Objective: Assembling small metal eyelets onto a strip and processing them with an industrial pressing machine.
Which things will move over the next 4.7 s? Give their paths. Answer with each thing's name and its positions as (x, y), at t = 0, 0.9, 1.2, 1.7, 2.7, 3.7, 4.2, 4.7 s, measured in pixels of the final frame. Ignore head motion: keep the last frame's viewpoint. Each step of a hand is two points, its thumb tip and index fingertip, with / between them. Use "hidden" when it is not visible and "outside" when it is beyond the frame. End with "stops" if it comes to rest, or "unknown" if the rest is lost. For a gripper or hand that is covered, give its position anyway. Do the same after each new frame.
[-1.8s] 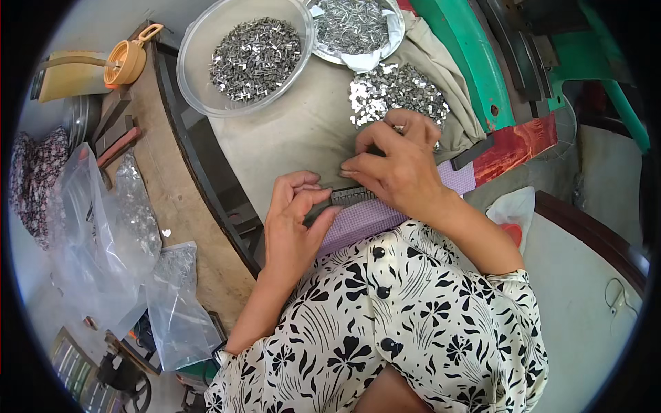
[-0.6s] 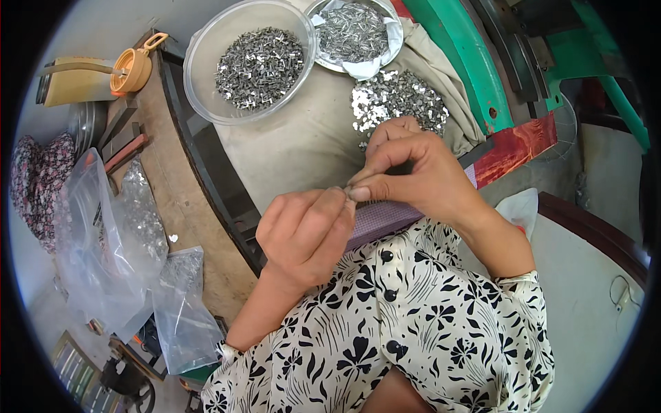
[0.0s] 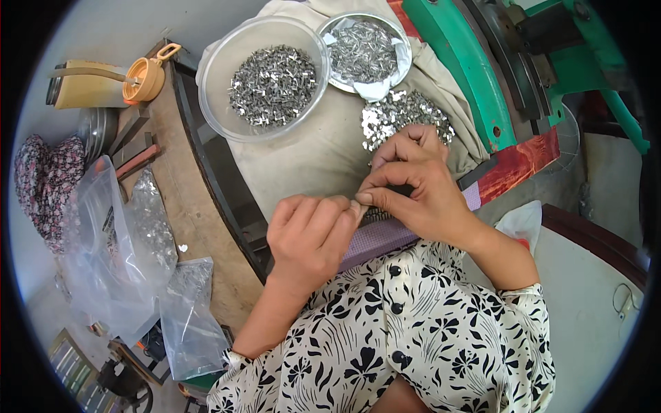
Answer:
slotted metal jig strip: (374, 216) (374, 216) (374, 216) (374, 216) (355, 222) (361, 218) stops
left hand: (352, 208)/(347, 208) (350, 209)/(357, 194) (351, 199)/(352, 190) (349, 95)/(358, 79) (355, 233)/(336, 222) (352, 232)/(339, 218) stops
right hand: (364, 200)/(367, 191) (386, 197)/(389, 190) (393, 189)/(396, 179) (397, 188)/(402, 181) (354, 218)/(357, 206) (365, 217)/(368, 205) (373, 217)/(373, 205) (377, 215)/(379, 203)

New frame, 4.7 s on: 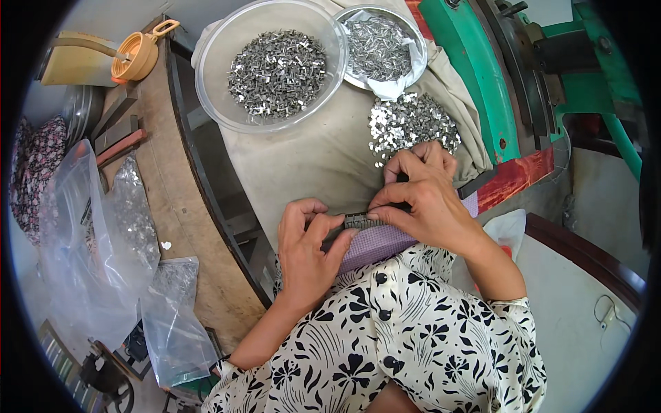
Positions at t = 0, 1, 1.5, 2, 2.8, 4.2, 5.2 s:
slotted metal jig strip: (362, 221) (364, 219) (369, 218) (375, 218) stops
right hand: (376, 219)/(378, 207) (387, 217)/(391, 205) (393, 215)/(401, 205) (405, 196)/(401, 185) (428, 191)/(428, 184) (424, 149)/(427, 142) (369, 64)/(367, 59)

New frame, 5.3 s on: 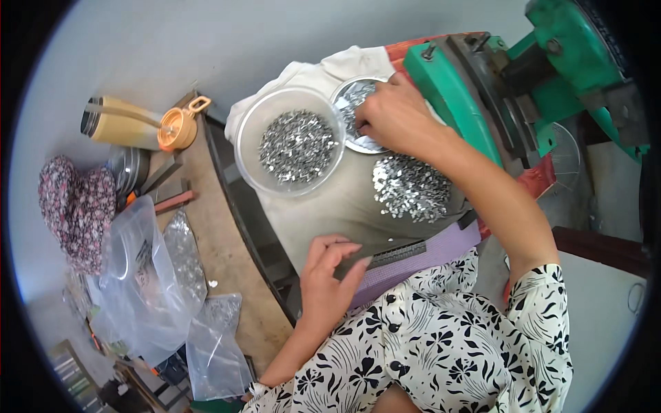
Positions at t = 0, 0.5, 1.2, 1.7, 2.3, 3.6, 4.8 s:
pinch of small metal pins: (358, 129) (367, 113) (379, 104) (376, 102) (360, 103) hidden hidden
left hand: (365, 262)/(356, 249) (363, 131)/(357, 106) (374, 109)/(370, 100) (367, 106)/(362, 102) (353, 106)/(354, 99) (358, 102)/(356, 83) (345, 209)/(359, 170)
right hand: (368, 125)/(367, 121) (368, 117)/(368, 117) (382, 98)/(371, 103) (378, 103)/(367, 106) (400, 88)/(367, 105) (391, 147)/(396, 141) (411, 247)/(414, 239)

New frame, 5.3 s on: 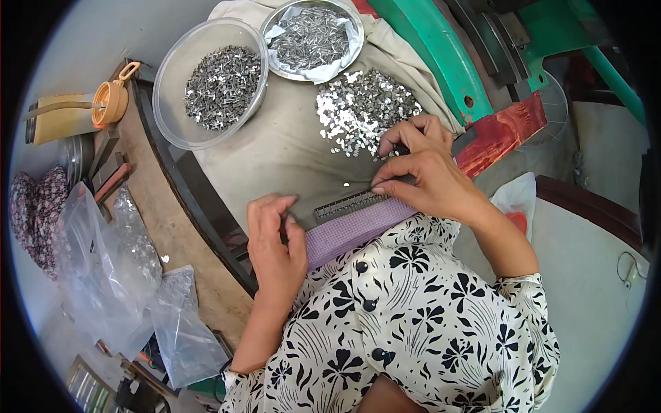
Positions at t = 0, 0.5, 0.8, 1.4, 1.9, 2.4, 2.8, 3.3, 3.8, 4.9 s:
flat dark metal cover bar: (464, 139) (464, 139) (464, 139) (464, 139) (464, 139) (464, 139) (464, 139) (464, 139) hidden (455, 154)
left hand: (286, 223)/(290, 199) (288, 227)/(296, 210) (289, 229)/(298, 214) (291, 236)/(300, 218) (314, 240)/(304, 219) (323, 239)/(303, 217) (325, 239)/(306, 217) (322, 233)/(306, 214) (320, 231)/(308, 213) (322, 233)/(315, 219)
right hand: (381, 196)/(381, 185) (384, 194)/(386, 184) (387, 191)/(390, 180) (368, 122)/(378, 108) (353, 94)/(351, 81) (386, 196)/(385, 182) (391, 189)/(394, 178) (332, 49)/(340, 38) (403, 187)/(393, 176) (468, 162)/(469, 141)

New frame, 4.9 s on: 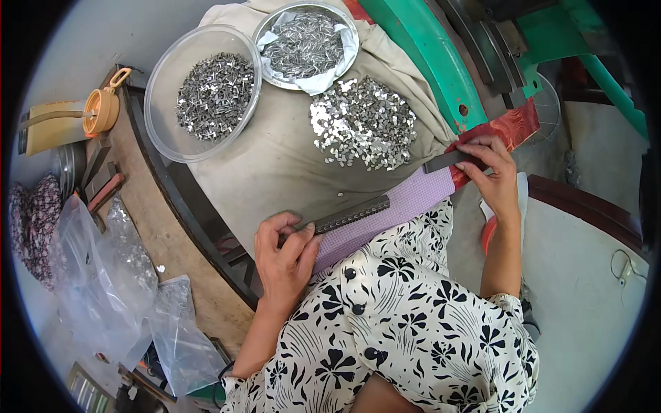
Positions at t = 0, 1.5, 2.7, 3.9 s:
slotted metal jig strip: (349, 216) (344, 215) (508, 85) (475, 55)
flat dark metal cover bar: (448, 160) (342, 207) (543, 88) (509, 47)
left hand: (316, 240)/(309, 227) (316, 232)/(306, 225) (502, 54)/(506, 48) (482, 105)/(505, 81)
right hand: (461, 167)/(462, 146) (387, 211)/(386, 188) (530, 117)/(542, 111) (517, 86)/(516, 72)

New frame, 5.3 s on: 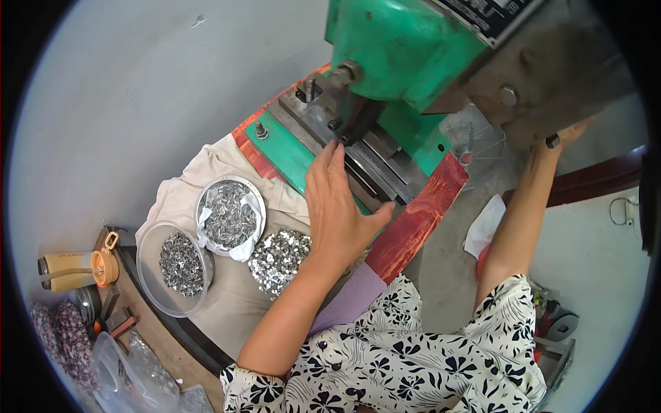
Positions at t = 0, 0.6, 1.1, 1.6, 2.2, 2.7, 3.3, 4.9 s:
slotted metal jig strip: (370, 173) (330, 162) (357, 153) (366, 151) (356, 154) (371, 173) (376, 169) (181, 239)
flat dark metal cover bar: (373, 168) (332, 157) (359, 149) (368, 147) (359, 150) (375, 167) (381, 162) (175, 231)
left hand: (382, 206)/(344, 143) (356, 169)/(314, 122) (365, 161)/(325, 111) (366, 163)/(325, 111) (366, 163)/(323, 115) (378, 194)/(337, 142) (368, 206)/(336, 150) (170, 267)/(170, 236)

